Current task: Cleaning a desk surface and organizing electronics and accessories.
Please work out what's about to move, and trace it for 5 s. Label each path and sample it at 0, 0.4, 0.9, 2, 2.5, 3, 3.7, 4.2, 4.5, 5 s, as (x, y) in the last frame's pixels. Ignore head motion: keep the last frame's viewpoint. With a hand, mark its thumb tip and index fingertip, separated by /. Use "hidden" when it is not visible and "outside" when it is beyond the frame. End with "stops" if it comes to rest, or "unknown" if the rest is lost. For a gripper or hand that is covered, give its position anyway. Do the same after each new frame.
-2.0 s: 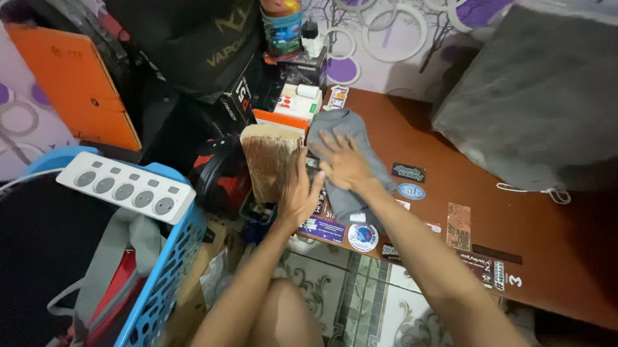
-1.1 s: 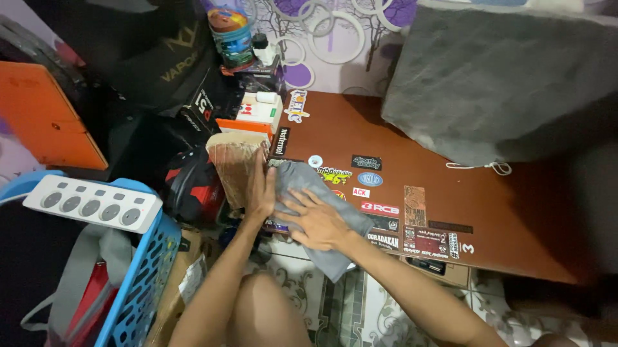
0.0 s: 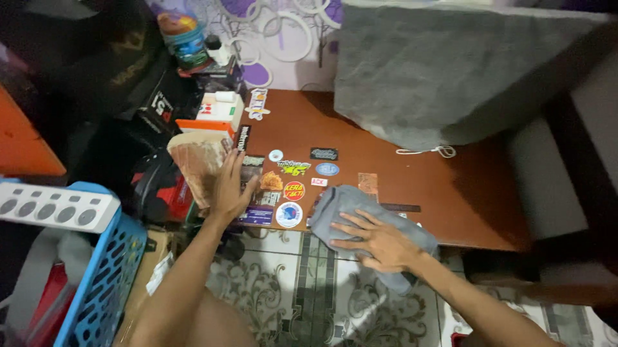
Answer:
grey cleaning cloth: (369, 229) (443, 240) (492, 242) (330, 200) (273, 197) (360, 209) (484, 217) (479, 185) (475, 190) (484, 221)
left hand: (256, 178)/(241, 152) (263, 180)/(253, 153) (268, 179)/(258, 152) (259, 170)/(247, 145) (233, 164)/(231, 145) (252, 163)/(246, 145) (258, 167)/(251, 147) stops
right hand: (365, 260)/(330, 244) (445, 277)/(414, 246) (521, 227)/(520, 210) (318, 205)/(312, 176) (258, 240)/(239, 207) (335, 247)/(331, 213) (449, 201)/(482, 182) (473, 160)/(496, 143) (475, 157)/(493, 139) (479, 193)/(511, 185)

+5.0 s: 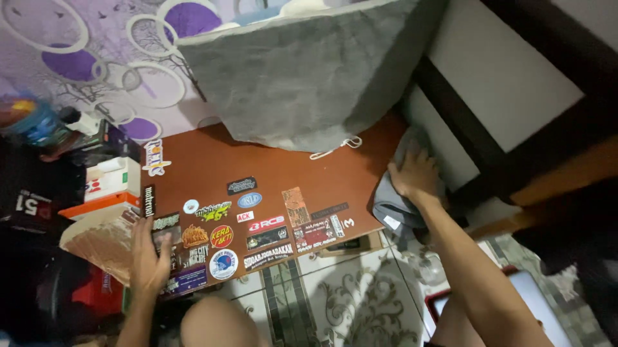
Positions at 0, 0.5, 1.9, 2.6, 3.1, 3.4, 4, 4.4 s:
grey cleaning cloth: (406, 185) (415, 202) (282, 274) (216, 301) (222, 342) (230, 323) outside outside
left hand: (168, 235)/(148, 217) (165, 233)/(147, 216) (139, 259)/(114, 251) (128, 271)/(107, 259) (126, 276)/(104, 259) (84, 340)/(94, 302) outside outside/(184, 340)
right hand: (391, 162)/(414, 144) (403, 186)/(432, 170) (272, 280)/(301, 260) (191, 320)/(182, 311) (235, 320)/(227, 314) (241, 313)/(226, 294) (268, 333)/(265, 327) outside/(224, 341)

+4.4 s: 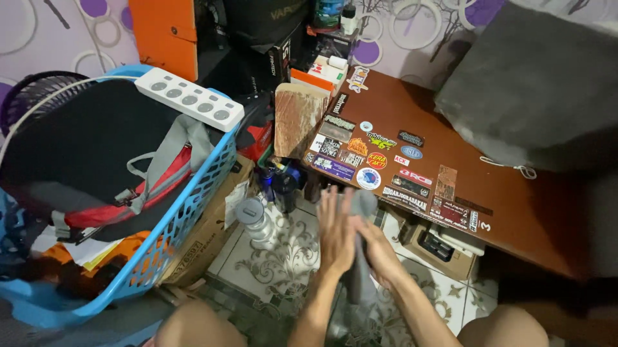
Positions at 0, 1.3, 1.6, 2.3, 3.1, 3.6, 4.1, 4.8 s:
grey cleaning cloth: (360, 246) (319, 143) (314, 133) (319, 146) (356, 172) (339, 218) (256, 259) (252, 268)
black power plug with cord: hidden hidden hidden hidden hidden hidden outside (196, 324)
left hand: (350, 216)/(345, 190) (341, 137)/(314, 121) (338, 118)/(315, 119) (345, 144)/(320, 129) (372, 180)/(350, 162) (358, 203)/(344, 178) (238, 248)/(214, 227) (213, 324)/(188, 330)
right hand: (362, 220)/(349, 218) (397, 190)/(401, 166) (395, 190)/(399, 165) (399, 192)/(402, 168) (405, 190)/(407, 168) (368, 195)/(337, 184) (266, 244)/(242, 240) (263, 251)/(257, 247)

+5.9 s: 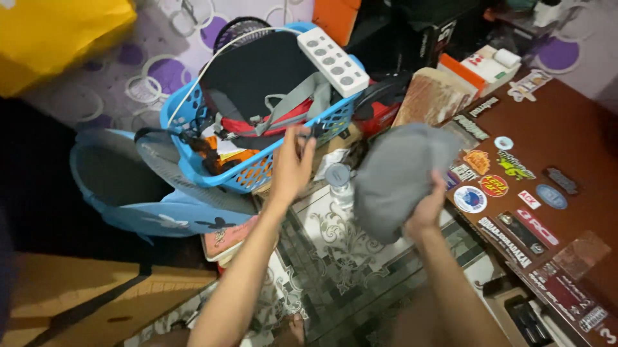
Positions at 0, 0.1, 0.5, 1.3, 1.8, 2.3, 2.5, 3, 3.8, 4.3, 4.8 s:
grey cleaning cloth: (401, 181) (440, 165) (438, 168) (437, 169) (437, 171) (437, 169) (436, 166) (442, 167) (202, 297) (157, 341) outside
black power plug with cord: (303, 140) (319, 106) (333, 70) (344, 74) (347, 71) (345, 75) (345, 75) hidden hidden hidden hidden
left hand: (314, 141)/(307, 131) (327, 108)/(322, 97) (334, 72)/(328, 68) (340, 66)/(336, 59) (344, 70)/(338, 62) (347, 76)/(342, 68) (346, 78)/(341, 71) (366, 120)/(359, 89) outside/(171, 322) outside outside
right hand: (436, 170)/(412, 158) (475, 162)/(461, 147) (463, 158)/(448, 152) (462, 161)/(447, 158) (463, 163)/(452, 161) (464, 158)/(447, 157) (462, 156)/(449, 156) (466, 156)/(448, 153) (219, 292)/(193, 280) (172, 329)/(153, 321) outside

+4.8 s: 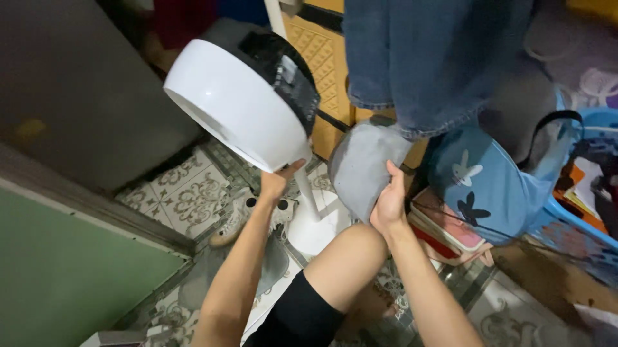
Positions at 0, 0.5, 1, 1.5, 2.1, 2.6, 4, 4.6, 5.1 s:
grey cleaning cloth: (369, 166) (346, 175) (366, 167) (493, 183) outside outside outside outside outside
white pedestal fan: (243, 98) (262, 116) (229, 108) (377, 213) hidden hidden hidden hidden hidden
left hand: (303, 164)/(293, 152) (309, 166)/(298, 162) (296, 152)/(273, 142) (385, 176)/(382, 168) outside outside outside outside outside
right hand: (391, 162)/(367, 153) (364, 168)/(344, 163) (400, 167)/(378, 156) (548, 208)/(507, 174) outside outside outside outside outside

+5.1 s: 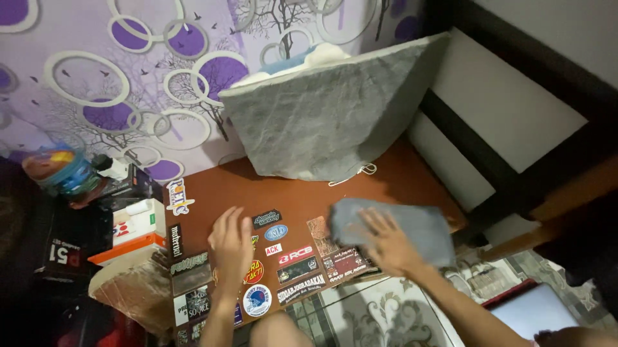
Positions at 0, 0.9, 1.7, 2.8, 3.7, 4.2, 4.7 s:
grey cleaning cloth: (394, 231) (432, 180) (438, 176) stops
blue and white plush husky: (295, 63) (295, 63) (326, 50) outside outside outside (610, 298)
left hand: (245, 220)/(239, 208) (286, 42)/(277, 31) (331, 49)/(335, 36) outside outside (488, 300)/(482, 292) (433, 286)/(432, 272)
right hand: (365, 249)/(350, 225) (398, 177)/(408, 159) (402, 172)/(409, 154) outside/(603, 222) outside outside/(607, 312) outside

